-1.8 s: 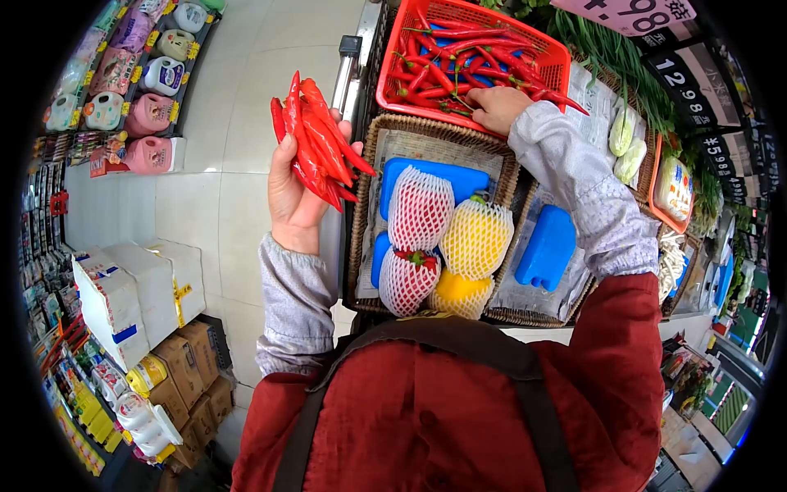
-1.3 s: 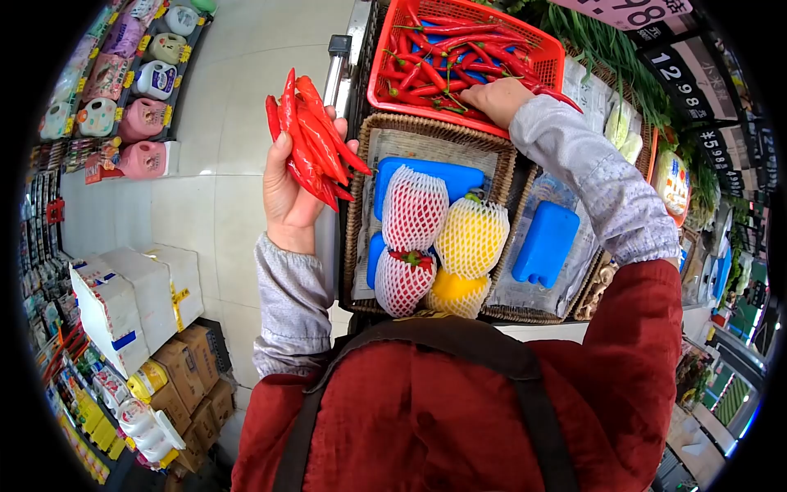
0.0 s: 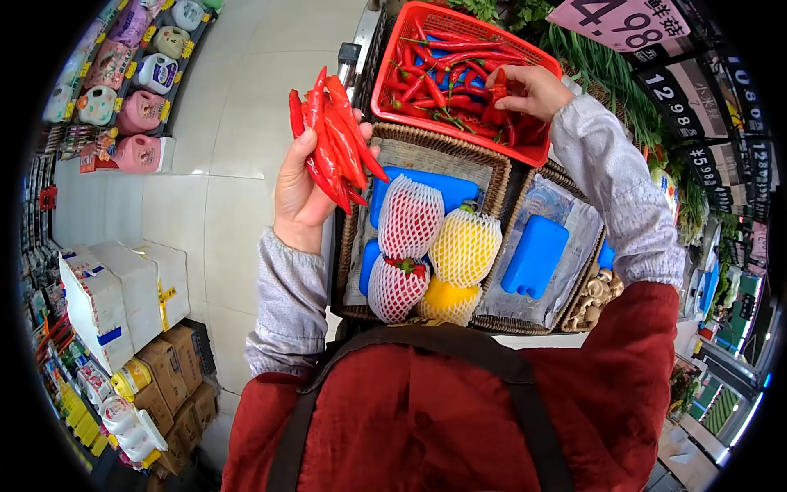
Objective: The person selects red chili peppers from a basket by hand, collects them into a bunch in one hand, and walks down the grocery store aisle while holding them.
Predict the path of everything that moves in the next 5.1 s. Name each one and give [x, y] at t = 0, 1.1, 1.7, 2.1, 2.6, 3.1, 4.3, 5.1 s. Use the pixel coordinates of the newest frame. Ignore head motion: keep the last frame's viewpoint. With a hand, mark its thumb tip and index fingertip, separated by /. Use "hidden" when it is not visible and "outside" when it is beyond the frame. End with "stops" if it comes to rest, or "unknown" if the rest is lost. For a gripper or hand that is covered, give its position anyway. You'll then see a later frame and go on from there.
bunch of red chili peppers: [332, 139] [388, 157] [335, 145] [345, 139] [346, 138] [346, 138] hidden hidden
red chili pepper: [497, 91] [407, 141] hidden hidden hidden hidden hidden hidden
left hand: [304, 131]/[338, 103] [387, 139]/[402, 111] [302, 149]/[345, 106] [304, 143]/[350, 99] [311, 139]/[355, 102] [312, 140]/[351, 103] unknown
right hand: [500, 107]/[493, 88] [399, 131]/[404, 97] [524, 123]/[515, 115] [493, 125]/[486, 112] [497, 135]/[486, 116] [506, 82]/[497, 72] [526, 117]/[539, 102] [512, 106]/[521, 101]

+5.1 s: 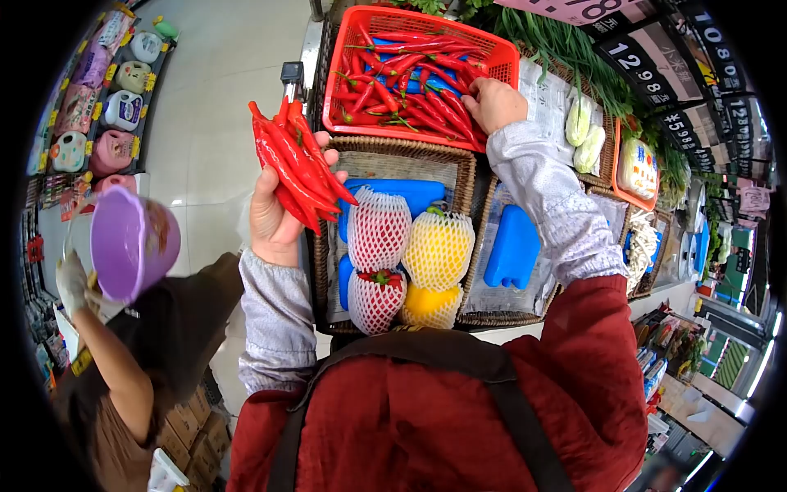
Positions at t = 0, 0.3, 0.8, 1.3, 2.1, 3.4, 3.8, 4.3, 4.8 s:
bunch of red chili peppers: hidden [297, 165] [297, 166] [297, 164] [277, 163] [249, 134] stops
orange-red chili pepper: hidden hidden [494, 103] [401, 94] [320, 157] [280, 121] [283, 121] stops
right hand: [469, 98]/[478, 92] [470, 97]/[480, 94] [487, 92]/[494, 100] [422, 99]/[424, 100] [418, 142]/[405, 126] [488, 90]/[480, 89] [421, 55]/[426, 25] [429, 102]/[421, 76] [417, 50]/[416, 34]

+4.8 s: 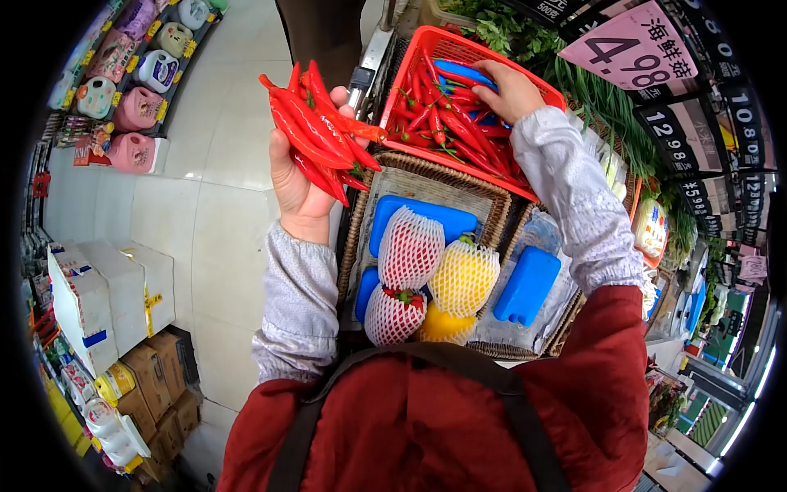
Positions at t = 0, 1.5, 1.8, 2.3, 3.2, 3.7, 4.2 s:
right hand: [481, 85]/[482, 69] [443, 103]/[463, 78] [468, 128]/[477, 96] [402, 123]/[420, 81] [394, 100]/[417, 86] [454, 78]/[454, 76] [505, 72]/[512, 58]

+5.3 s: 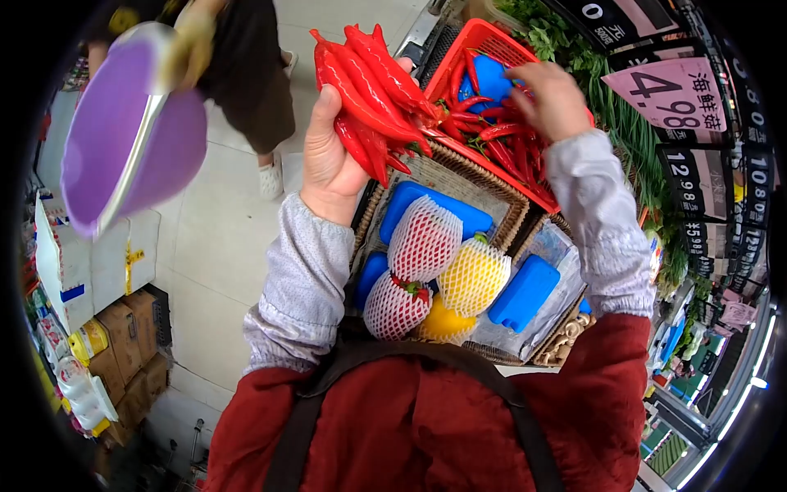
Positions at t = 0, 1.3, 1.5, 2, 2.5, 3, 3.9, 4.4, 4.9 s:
bunch of red chili peppers: [370, 98] [292, 92] [300, 90] [318, 87] [322, 88] [323, 87] [322, 89] [323, 92] [332, 92]
left hand: [321, 86]/[371, 52] [219, 110]/[282, 46] [238, 103]/[294, 47] [295, 83]/[328, 49] [277, 84]/[319, 45] [274, 90]/[310, 46] [272, 90]/[313, 46] [269, 89]/[313, 44] [283, 86]/[328, 44]
right hand: [515, 95]/[512, 78] [473, 90]/[459, 84] [483, 75]/[472, 60] [329, 46]/[347, 31] [465, 63]/[473, 58] [461, 123]/[466, 105] [456, 115]/[459, 94] [460, 114]/[459, 109] [479, 83]/[480, 79]

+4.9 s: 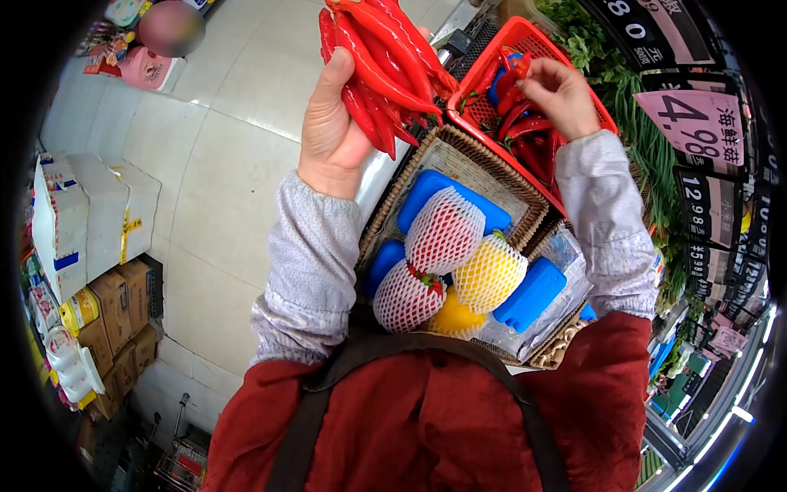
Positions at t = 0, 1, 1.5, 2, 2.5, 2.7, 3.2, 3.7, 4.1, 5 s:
thin green chili stem: hidden hidden hidden hidden [513, 18] [400, 12] [392, 44] [351, 59] stops
left hand: [337, 48]/[381, 15] [313, 47]/[359, 17] [315, 49]/[362, 18] unknown
right hand: [521, 81]/[522, 78] [493, 92]/[490, 85] [482, 105]/[479, 103] [506, 81]/[506, 74] [535, 36]/[539, 19] [459, 57]/[442, 36] [488, 37]/[475, 19] [491, 97]/[490, 89] [489, 97]/[489, 85] [490, 33]/[496, 32]

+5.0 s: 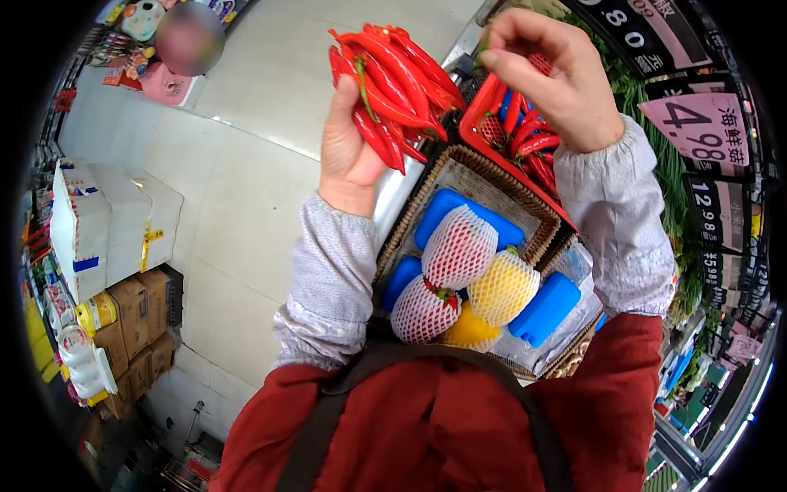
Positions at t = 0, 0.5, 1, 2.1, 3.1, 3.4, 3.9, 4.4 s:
bunch of red chili peppers: [391, 89] [389, 88] [386, 89] [387, 89] [390, 88] [385, 88] [387, 86] [376, 128]
thin green chili stem: [364, 89] [372, 82] [355, 82] [351, 84] [352, 84] [346, 85] [349, 86] hidden
thick green chili stem: [483, 44] [388, 72] [371, 72] [365, 73] [367, 74] [361, 76] [364, 78] hidden
right hand: [487, 61]/[493, 59] [450, 36]/[462, 42] [532, 158]/[520, 143] [531, 133]/[531, 129] [509, 146]/[503, 138] [503, 143]/[500, 141] [501, 132]/[503, 129] [413, 90]/[423, 75]

